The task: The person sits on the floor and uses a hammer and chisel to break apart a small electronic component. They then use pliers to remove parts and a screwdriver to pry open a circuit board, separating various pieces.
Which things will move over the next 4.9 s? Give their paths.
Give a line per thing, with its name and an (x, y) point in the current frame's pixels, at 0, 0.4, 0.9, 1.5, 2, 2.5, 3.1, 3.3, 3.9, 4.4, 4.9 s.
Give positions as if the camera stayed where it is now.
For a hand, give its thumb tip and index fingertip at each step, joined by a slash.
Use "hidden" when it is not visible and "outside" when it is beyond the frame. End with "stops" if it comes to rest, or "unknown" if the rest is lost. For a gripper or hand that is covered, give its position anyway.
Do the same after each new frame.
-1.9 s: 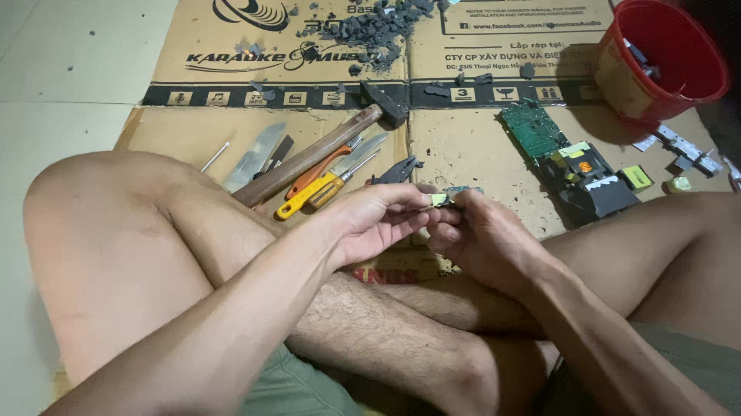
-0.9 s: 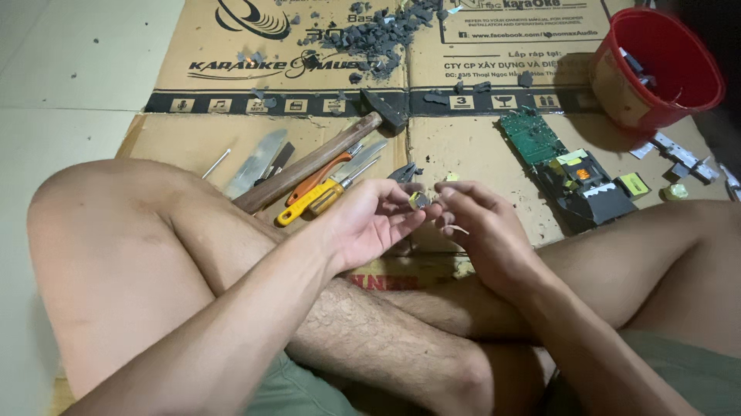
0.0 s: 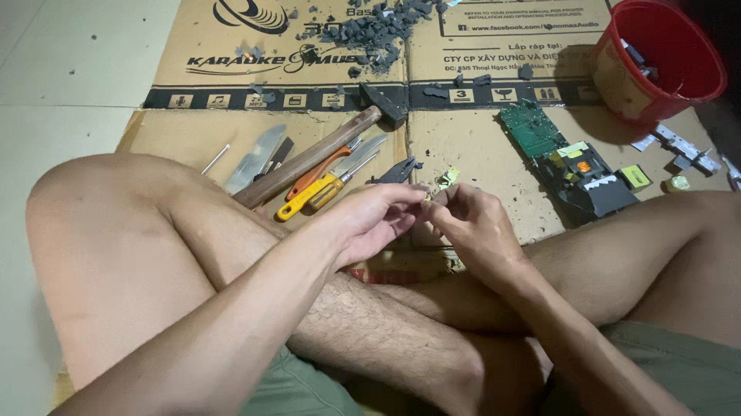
small yellow-taped transformer: (426, 200) (424, 196) (424, 201) (427, 196) (403, 193) (421, 183) (420, 188) (421, 188) (425, 189) (425, 206) (429, 208)
left hand: (428, 195)/(427, 184) (421, 199)/(418, 180) (428, 197)/(418, 190) (422, 192)/(421, 188) (408, 184)/(405, 192) (415, 182)/(410, 182) (415, 185)/(407, 187) (416, 186)/(408, 188) (422, 191)/(418, 185) (422, 202)/(421, 200) (420, 205)/(425, 210)
right hand: (426, 208)/(428, 214) (434, 206)/(435, 201) (429, 203)/(436, 192) (433, 196)/(423, 195) (446, 211)/(434, 210) (455, 154)/(451, 160) (449, 206)/(444, 196) (459, 205)/(450, 205) (432, 194)/(427, 188) (424, 205)/(424, 206) (420, 213)/(415, 209)

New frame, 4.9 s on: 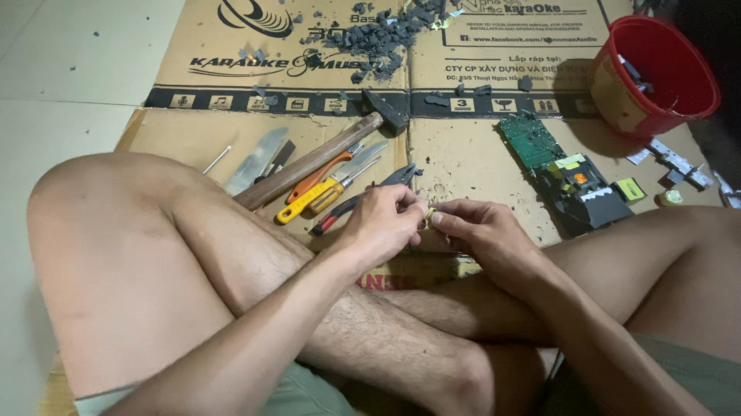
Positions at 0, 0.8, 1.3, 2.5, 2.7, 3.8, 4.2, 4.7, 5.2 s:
left hand: (421, 212)/(426, 216) (422, 220)/(423, 226) (429, 212)/(425, 232) (424, 205)/(431, 207) (422, 203)/(428, 199) (434, 214)/(435, 202) (423, 202)/(431, 193) (429, 209)/(433, 199) (428, 215)/(428, 193)
right hand: (420, 219)/(415, 215) (435, 217)/(433, 210) (439, 218)/(437, 205) (452, 213)/(436, 205) (464, 198)/(468, 180) (443, 214)/(435, 217) (448, 203)/(443, 208) (452, 203)/(447, 205) (453, 202)/(442, 193)

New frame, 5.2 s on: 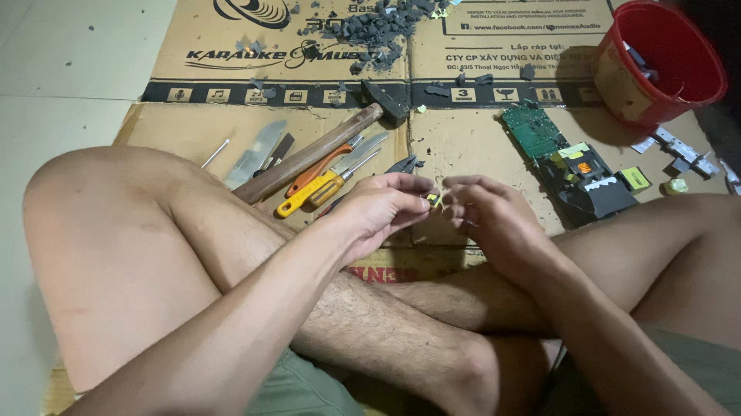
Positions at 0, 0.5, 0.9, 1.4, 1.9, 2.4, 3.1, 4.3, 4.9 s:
left hand: (429, 206)/(428, 184) (430, 214)/(429, 192) (432, 195)/(424, 199) (424, 196)/(426, 198) (424, 198)/(432, 207) (426, 212)/(424, 197) (426, 194)/(424, 199) (416, 197)/(420, 193) (421, 208)/(427, 214)
right hand: (455, 193)/(443, 184) (433, 209)/(435, 203) (429, 209)/(425, 205) (441, 195)/(428, 205) (432, 208)/(428, 192) (436, 194)/(429, 204) (441, 193)/(431, 212) (438, 198)/(432, 204) (434, 204)/(433, 209)

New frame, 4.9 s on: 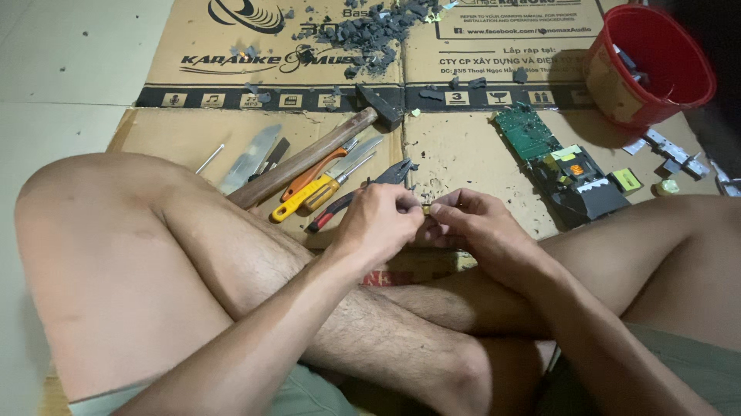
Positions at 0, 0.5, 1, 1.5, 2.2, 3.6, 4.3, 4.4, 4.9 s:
small yellow-taped transformer: (426, 209) (422, 211) (423, 209) (445, 203) hidden hidden hidden hidden hidden
small green circuit board: hidden hidden hidden hidden hidden (484, 182) (474, 191) (471, 190) (450, 198)
red and black pliers: (369, 187) (369, 187) (369, 187) (369, 187) (369, 187) (392, 179) (385, 186) (386, 183) (380, 173)
left hand: (415, 211)/(421, 216) (426, 220)/(413, 229) (431, 216)/(418, 232) (414, 221)/(413, 218) (421, 237)/(409, 205) (402, 196)/(390, 213) (400, 212)/(394, 220) (400, 213)/(395, 219) (393, 205)/(391, 196)
right hand: (428, 207)/(427, 211) (425, 209)/(423, 216) (417, 203)/(416, 210) (451, 196)/(441, 211) (446, 208)/(451, 183) (484, 190)/(477, 172) (487, 186)/(477, 173) (484, 193)/(472, 177) (472, 199)/(465, 188)

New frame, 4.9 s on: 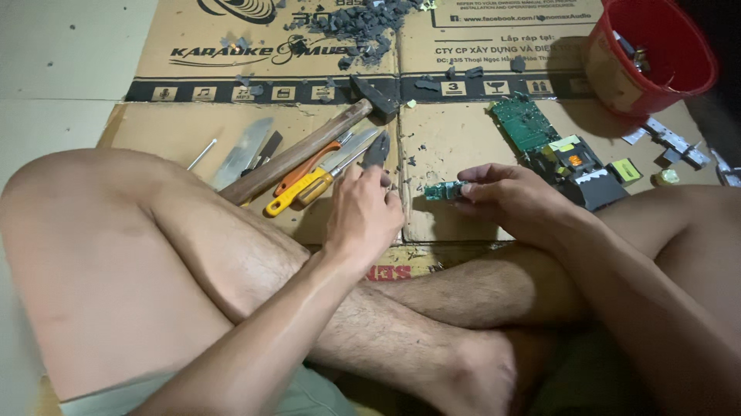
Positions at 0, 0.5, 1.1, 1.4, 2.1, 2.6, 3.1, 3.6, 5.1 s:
small green circuit board: (446, 191) (446, 201) (449, 191) (451, 195) (446, 194) (432, 201) (432, 206) (434, 194) (440, 197)
amber-handled screwdriver: (328, 178) (328, 178) (328, 178) (328, 178) (333, 173) (407, 212) (421, 217) (426, 211) hidden
left hand: (387, 198)/(385, 189) (398, 212)/(395, 208) (365, 216)/(361, 198) (364, 203)/(366, 197) (346, 193)/(337, 177) (398, 235)/(407, 229) (407, 235)/(419, 228) (408, 245)/(422, 235) (422, 230)/(424, 223)
right hand: (468, 191)/(460, 180) (471, 192)/(455, 176) (450, 194)/(459, 180) (464, 194)/(442, 183) (454, 205)/(454, 187) (446, 207)/(442, 194) (445, 213)/(442, 196) (446, 203)/(444, 193) (447, 200)/(448, 198)

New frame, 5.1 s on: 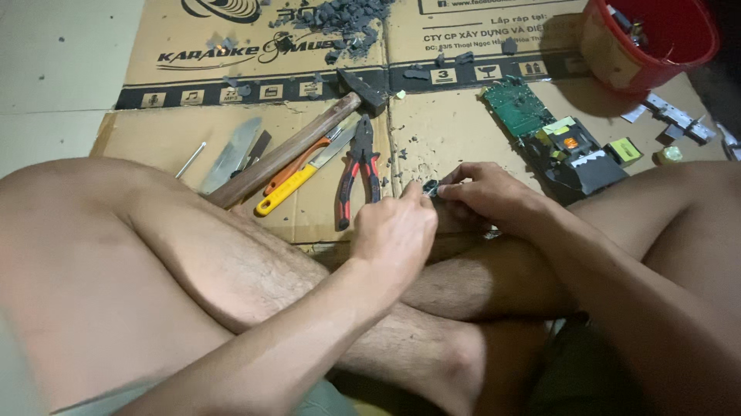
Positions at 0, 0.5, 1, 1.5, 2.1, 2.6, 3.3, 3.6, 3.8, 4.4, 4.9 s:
left hand: (413, 222)/(415, 216) (417, 218)/(416, 215) (422, 207)/(421, 203) (410, 220)/(413, 210) (410, 227)/(410, 219) (404, 227)/(404, 219) (413, 225)/(413, 216) (417, 225)/(415, 223) (415, 227)/(415, 222) (418, 210)/(422, 206) (406, 228)/(414, 211)

